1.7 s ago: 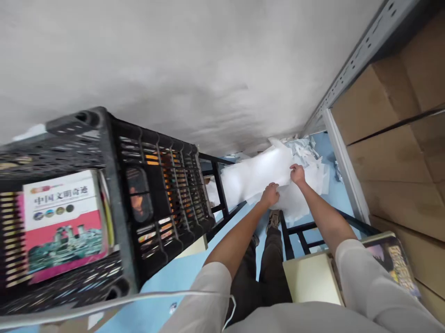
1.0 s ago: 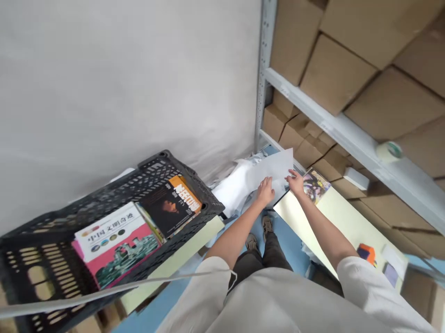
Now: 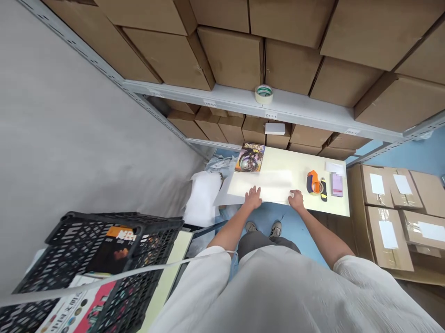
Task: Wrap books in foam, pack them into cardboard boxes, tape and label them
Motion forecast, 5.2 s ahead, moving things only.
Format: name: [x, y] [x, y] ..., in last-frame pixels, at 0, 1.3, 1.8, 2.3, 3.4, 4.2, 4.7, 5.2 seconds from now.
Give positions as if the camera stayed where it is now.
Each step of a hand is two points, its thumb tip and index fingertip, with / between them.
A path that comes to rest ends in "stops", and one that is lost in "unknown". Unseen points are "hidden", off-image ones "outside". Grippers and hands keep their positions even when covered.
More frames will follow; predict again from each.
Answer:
white foam sheet: [256, 188] [243, 190] [244, 190] [253, 187] [257, 184] [252, 179] stops
book with dark illustrated cover: [250, 158] [249, 160] [247, 158] [260, 156] [260, 178] stops
left hand: [260, 200]/[260, 188] [247, 196]/[250, 177] [247, 196]/[251, 177] [250, 187]/[251, 176] [252, 193]/[252, 176] [251, 192]/[250, 176] [254, 188]/[261, 177] [255, 188]/[261, 180]
right hand: [290, 196]/[289, 191] [256, 165]/[258, 167] [252, 161]/[256, 163] [268, 163]/[269, 164] [279, 183]/[282, 180] [266, 183]/[265, 179] [264, 185]/[262, 182] [266, 180]/[269, 181]

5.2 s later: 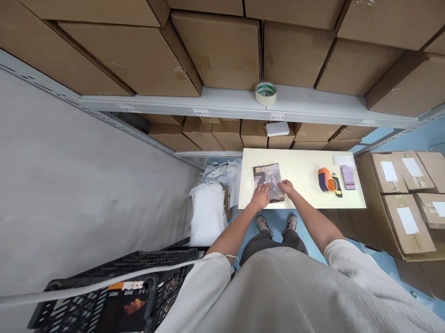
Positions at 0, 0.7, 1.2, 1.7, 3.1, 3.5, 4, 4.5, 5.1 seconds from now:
white foam sheet: [261, 185] [286, 179] [268, 175] [267, 179] [286, 174] [287, 174] [288, 174] [281, 176] [277, 178]
book with dark illustrated cover: [268, 182] [291, 177] [274, 177] [270, 181] [290, 176] stops
black and yellow utility knife: [337, 186] [337, 186] [337, 186] [337, 186] [334, 182] [333, 181] [341, 166] [290, 176] [266, 170]
left hand: [268, 195]/[271, 185] [297, 181]/[296, 179] [273, 186]/[268, 179] [261, 192]/[257, 184] [304, 191]/[304, 183] [306, 192]/[306, 185] [301, 189]/[302, 182] [266, 193]/[267, 186] [251, 201]/[253, 192]
right hand: [277, 184]/[280, 185] [298, 175]/[303, 178] [280, 177]/[278, 179] [281, 184]/[283, 179] [334, 192]/[334, 186] [332, 189]/[332, 186] [342, 175]/[339, 170] [292, 182]/[290, 178] [268, 174]/[269, 172]

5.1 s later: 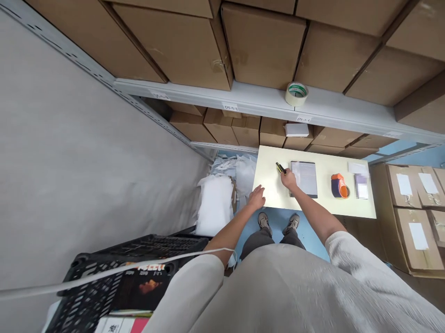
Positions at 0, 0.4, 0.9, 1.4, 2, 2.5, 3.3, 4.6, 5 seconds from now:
white foam sheet: [291, 179] [291, 178] [295, 177] [295, 177] [300, 175] [300, 176] [301, 176] [289, 171] [276, 173]
book with dark illustrated cover: [304, 179] [304, 179] [304, 179] [304, 179] [305, 177] [305, 177] [305, 177] [292, 172] [276, 174]
black and yellow utility knife: [281, 169] [281, 180] [282, 201] [309, 187] [361, 182] [360, 179] [368, 115] stops
left hand: [263, 198]/[264, 189] [262, 197]/[264, 188] [262, 198]/[264, 189] [271, 194]/[272, 186] [296, 190]/[297, 183] [300, 190]/[300, 182] [293, 192]/[292, 184] [285, 176]/[285, 174] [266, 175]/[266, 173]
right hand: [282, 173]/[283, 172] [282, 184]/[283, 181] [284, 204]/[285, 203] [309, 189]/[308, 191] [359, 186]/[354, 183] [356, 183]/[356, 177] [354, 140]/[348, 135] [300, 174]/[298, 178] [284, 183]/[284, 183]

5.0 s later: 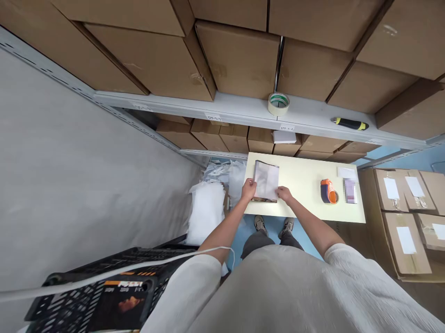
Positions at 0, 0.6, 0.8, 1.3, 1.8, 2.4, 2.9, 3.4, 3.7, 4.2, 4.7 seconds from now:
white foam sheet: [266, 180] [261, 177] [261, 171] [260, 169] [261, 170] [265, 172] stops
book with dark illustrated cover: [266, 181] [261, 178] [260, 172] [260, 171] [261, 173] [265, 173] stops
left hand: [255, 183]/[255, 181] [251, 184]/[248, 178] [251, 180]/[248, 173] [251, 181]/[249, 174] [253, 195]/[250, 185] [231, 260]/[224, 249] outside outside outside outside outside
right hand: [274, 190]/[274, 190] [272, 186]/[273, 186] [270, 180]/[270, 180] [271, 179]/[270, 177] [274, 186]/[271, 184] [240, 234]/[237, 233] outside outside outside outside outside

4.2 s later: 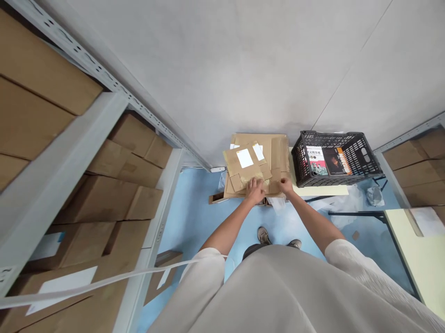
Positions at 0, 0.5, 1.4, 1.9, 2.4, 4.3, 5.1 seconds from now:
cardboard box with white labels and old tape: [271, 163] [274, 156] [341, 185] [401, 225] [424, 245] outside outside
left hand: [264, 190]/[262, 180] [265, 183]/[260, 174] [323, 149]/[320, 140] [382, 182]/[378, 183] [407, 204]/[403, 201] outside outside
right hand: [277, 181]/[278, 182] [298, 165]/[296, 163] [400, 199]/[389, 195] outside outside outside outside

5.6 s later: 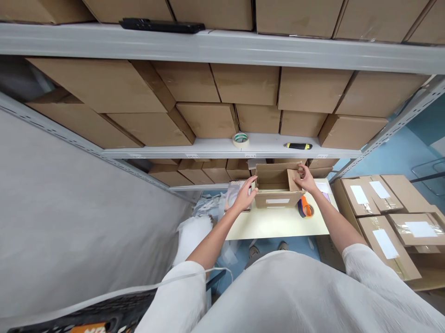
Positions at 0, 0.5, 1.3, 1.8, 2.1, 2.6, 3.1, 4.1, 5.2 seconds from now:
cardboard box with white labels and old tape: [278, 187] [279, 187] [277, 190] [275, 186] [273, 189] [274, 202] [275, 202] [276, 200] [279, 202]
orange and blue tape dispenser: [305, 207] [305, 207] [305, 207] [305, 207] [305, 207] [305, 207] [305, 207] [308, 205] [284, 188]
left hand: [256, 189]/[258, 176] [258, 188]/[262, 179] [259, 181]/[256, 179] [258, 177]/[258, 176] [255, 180]/[255, 179] [259, 192]/[256, 191] [271, 205]/[272, 196] stops
right hand: [293, 178]/[297, 166] [294, 177]/[299, 162] [293, 179]/[293, 175] [291, 177]/[291, 169] [289, 181]/[289, 173] [291, 194]/[291, 184] [289, 195]/[290, 185] [305, 212]/[307, 212] [293, 185]/[289, 185]

